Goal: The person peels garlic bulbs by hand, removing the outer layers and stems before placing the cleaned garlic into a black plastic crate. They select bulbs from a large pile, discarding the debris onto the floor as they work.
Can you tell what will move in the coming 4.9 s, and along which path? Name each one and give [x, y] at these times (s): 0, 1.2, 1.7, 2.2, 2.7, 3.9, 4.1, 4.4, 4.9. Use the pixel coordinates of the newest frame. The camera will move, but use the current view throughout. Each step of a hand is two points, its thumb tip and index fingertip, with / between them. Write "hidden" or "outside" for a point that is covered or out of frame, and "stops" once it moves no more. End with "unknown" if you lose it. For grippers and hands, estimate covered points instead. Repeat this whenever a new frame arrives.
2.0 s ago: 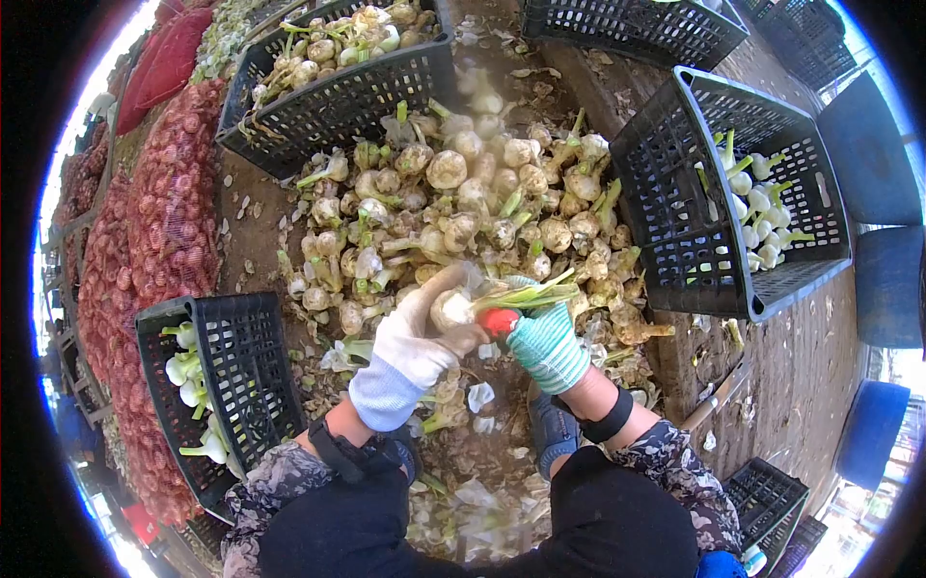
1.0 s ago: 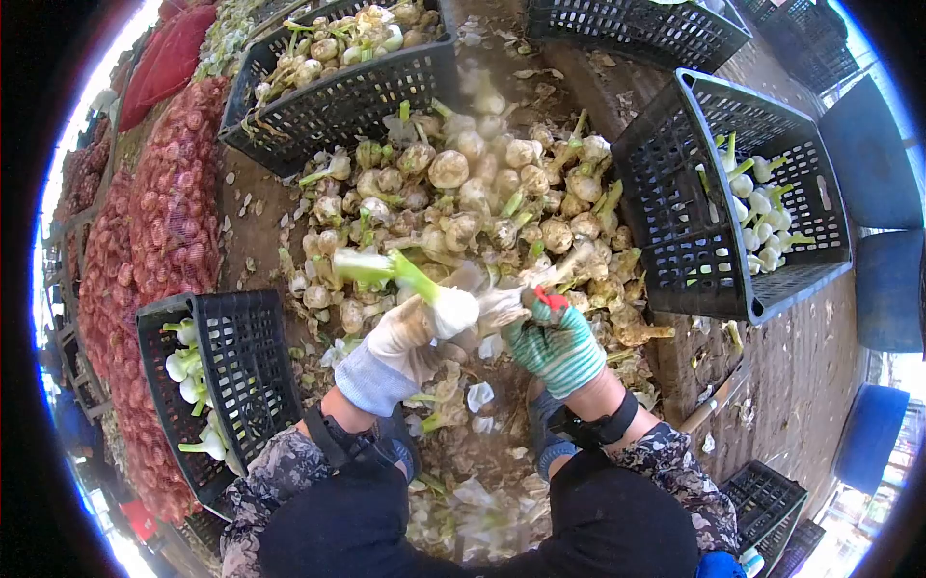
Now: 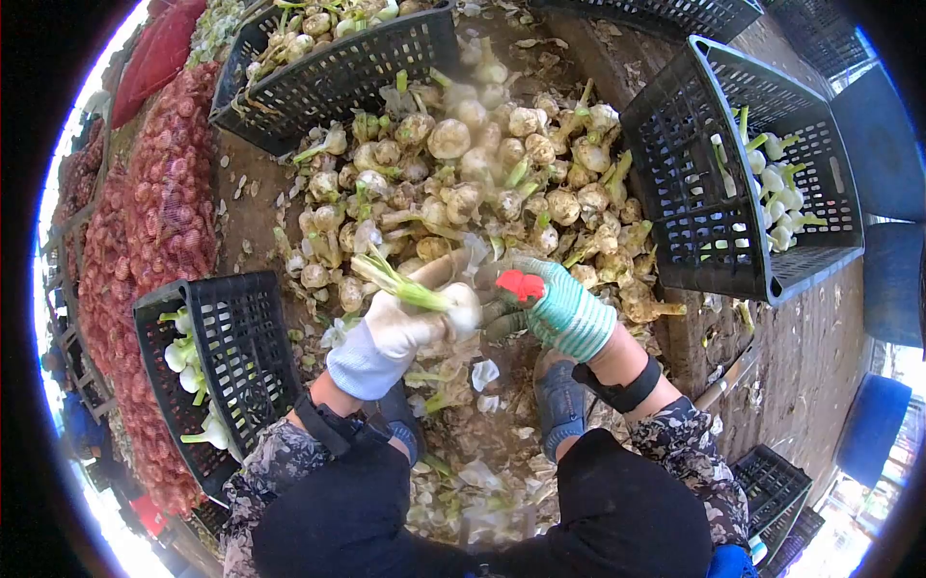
garlic bulb with long leafy stem: [459, 308] [443, 293] [403, 302] [422, 317] [443, 354] [431, 360] [400, 353] [404, 301] [435, 294]
large knife with wooden handle: [731, 376] [731, 376] [731, 376] [731, 376] [731, 376] [439, 325] [550, 334] [663, 368] [731, 388]
left hand: [451, 335]/[460, 265] [426, 267]/[455, 258] [397, 257]/[423, 253] [424, 263]/[450, 262] [467, 329]/[466, 312] [434, 351]/[452, 332] [419, 334]/[435, 330] [373, 261]/[416, 264] [417, 262]/[440, 268]
right hand: [488, 293]/[477, 277] [472, 292]/[469, 274] [488, 329]/[489, 296] [485, 339]/[473, 318] [684, 406]/[699, 404] [484, 365]/[493, 334] [542, 354]/[556, 330] [642, 404]/[657, 395] [653, 377]/[679, 337]

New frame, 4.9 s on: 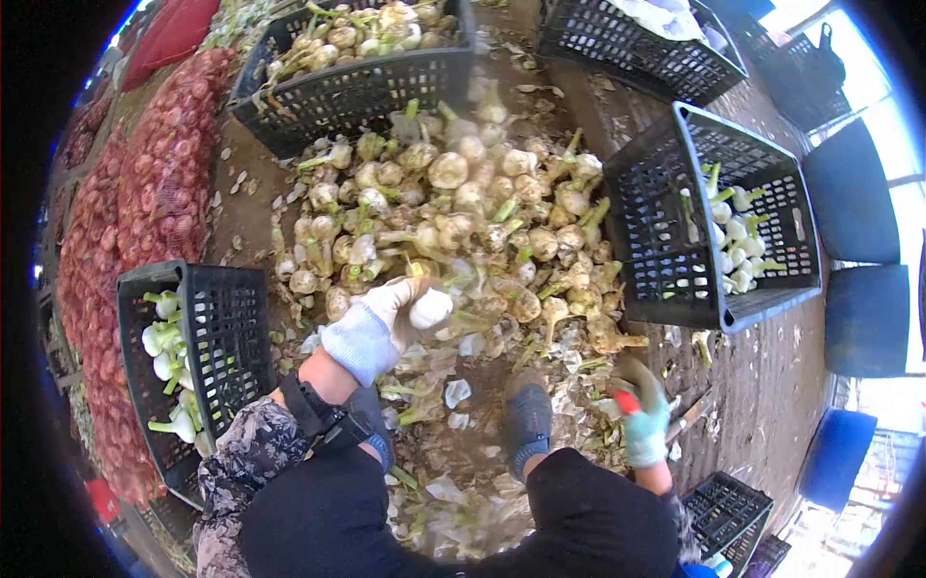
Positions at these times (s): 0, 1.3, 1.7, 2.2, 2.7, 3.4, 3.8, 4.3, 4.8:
garlic bulb with thick dry stem: hidden [463, 316] [455, 305] [451, 300] [446, 291] [448, 293] [453, 298] [466, 320] [456, 296]
left hand: [417, 277]/[436, 285] [457, 311]/[462, 287] [479, 343]/[454, 268] [472, 333]/[453, 258] [467, 315]/[438, 256] [471, 319]/[439, 250] [452, 305]/[445, 269] [449, 306]/[468, 291] [449, 296]/[451, 272]
right hand: [618, 395]/[642, 362] [526, 280]/[520, 250] [483, 303]/[489, 297] [488, 322]/[492, 316] [488, 311]/[482, 287] [480, 307]/[481, 286] [488, 318]/[483, 277] [512, 323]/[490, 298] [488, 331]/[485, 307]

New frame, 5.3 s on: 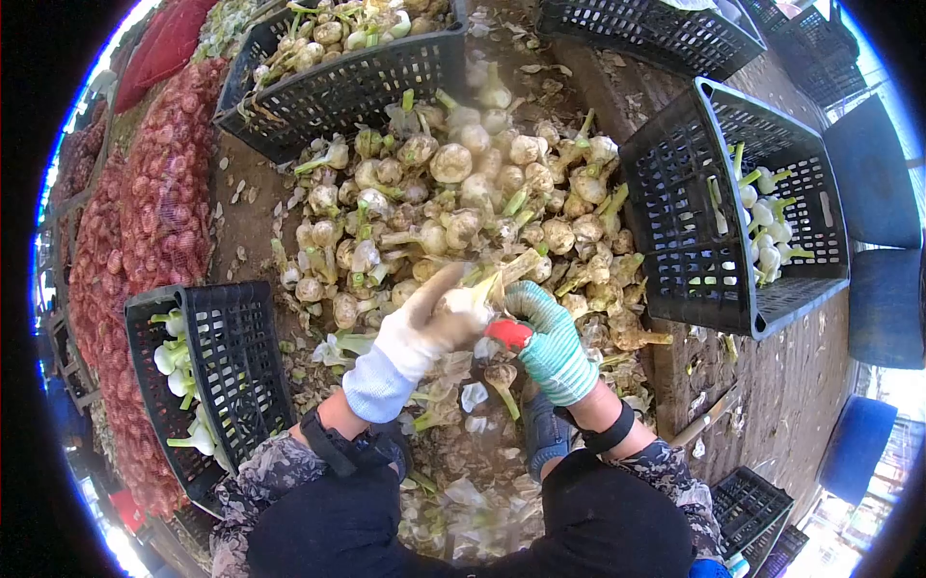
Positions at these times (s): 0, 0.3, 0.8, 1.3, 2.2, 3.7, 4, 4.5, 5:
garlic bulb with thick dry stem: [464, 306] [457, 319] [454, 319] [450, 301] [432, 310] [369, 361] [350, 352] hidden hidden
small garlic bulb with green stem: [501, 374] [501, 374] [501, 374] [501, 374] [501, 374] [501, 374] [501, 374] [500, 379] [456, 359]
left hand: [466, 316]/[457, 276] [448, 304]/[456, 285] [461, 324]/[461, 285] [456, 311]/[447, 277] [435, 328]/[444, 280] [344, 305]/[362, 310] [334, 307]/[335, 320] [149, 369]/[118, 360] [454, 346]/[463, 333]
right hand: [489, 335]/[495, 312] [490, 341]/[486, 332] [501, 343]/[493, 319] [487, 330]/[484, 305] [495, 360]/[481, 340] [398, 350]/[397, 324] [417, 369]/[417, 310] [500, 404]/[519, 351] [484, 377]/[476, 322]

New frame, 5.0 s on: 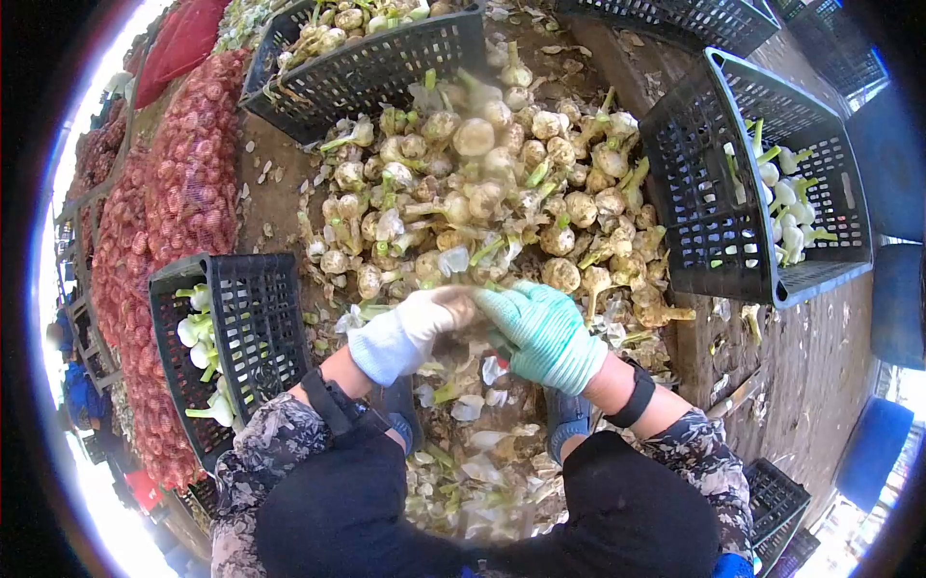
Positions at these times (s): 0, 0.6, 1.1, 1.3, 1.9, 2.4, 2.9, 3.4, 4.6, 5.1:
small garlic bulb with green stem: [475, 318] [472, 272] [453, 278] [457, 279] [442, 289] [456, 289] [439, 295] [412, 302] [794, 152] hidden
large garlic bulb with short stem: [485, 201] [485, 201] [485, 201] [485, 201] [485, 201] [485, 201] [485, 201] [485, 201] [492, 192] [434, 246]
left hand: [472, 303]/[483, 295] [488, 299]/[467, 240] [433, 250]/[460, 251] [471, 291]/[459, 244] [455, 326]/[455, 252] [461, 328]/[454, 250] [428, 274]/[449, 246] [417, 265]/[434, 250] [379, 224]/[406, 227] [436, 255]/[417, 211]
right hand: [502, 339]/[495, 281] [494, 285]/[492, 264] [482, 310]/[480, 284] [485, 299]/[490, 278] [508, 346]/[504, 298] [476, 307]/[486, 289] [473, 301]/[484, 292] [440, 323]/[435, 277] [477, 207]/[480, 157] [461, 243]/[466, 212]

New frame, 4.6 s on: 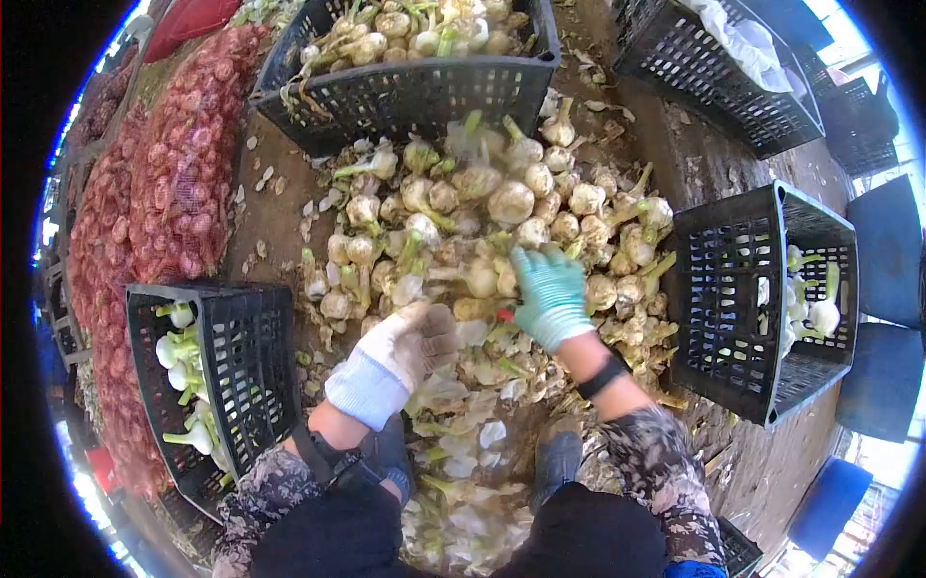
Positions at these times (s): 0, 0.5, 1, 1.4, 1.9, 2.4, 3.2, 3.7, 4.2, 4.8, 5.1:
large garlic bulb with short stem: [524, 270] [468, 334] [512, 380] [492, 390] [502, 396] [485, 395] [497, 400] [502, 390] [469, 400] [465, 407] hidden
left hand: [413, 308]/[440, 313] [478, 358]/[459, 304] [525, 411]/[505, 344] [475, 359]/[503, 361] [489, 393]/[502, 349] [493, 428]/[504, 358] [491, 433]/[500, 357] [490, 418]/[505, 354] [460, 368]/[475, 349] [469, 368]/[479, 360] [154, 343]/[128, 329]
right hand: [515, 296]/[525, 240] [507, 351]/[511, 312] [534, 380]/[528, 364] [525, 394]/[527, 371] [563, 393]/[552, 379] [529, 411]/[526, 377] [528, 394]/[523, 382] [537, 395]/[531, 388] [500, 417]/[506, 371] [485, 434]/[492, 371] [574, 378]/[592, 346]

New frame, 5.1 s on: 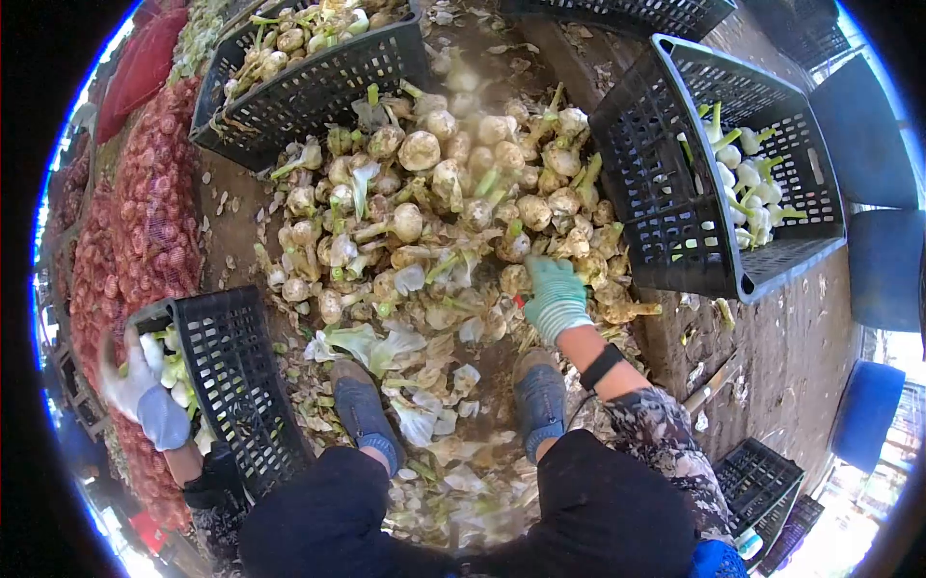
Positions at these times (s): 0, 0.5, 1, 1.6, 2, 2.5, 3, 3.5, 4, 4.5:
large garlic bulb with long thick stem: [517, 280] [450, 318] [425, 309] [415, 295] [415, 295] [415, 285] [415, 316] [418, 310] [397, 299] hidden
left hand: [132, 326]/[114, 322] [427, 303]/[454, 289] [458, 351]/[414, 255] [378, 264]/[438, 269] [424, 302]/[419, 267] [407, 296]/[415, 258] [425, 355]/[425, 275] [406, 343]/[423, 273] [396, 278]/[408, 257] unknown
right hand: [521, 301]/[533, 266] [465, 345]/[476, 289] [447, 302]/[446, 276] [452, 304]/[448, 285] [455, 302]/[453, 284] [454, 309]/[448, 288] [461, 334]/[464, 294] [450, 316]/[458, 302] [409, 332]/[432, 292] unknown

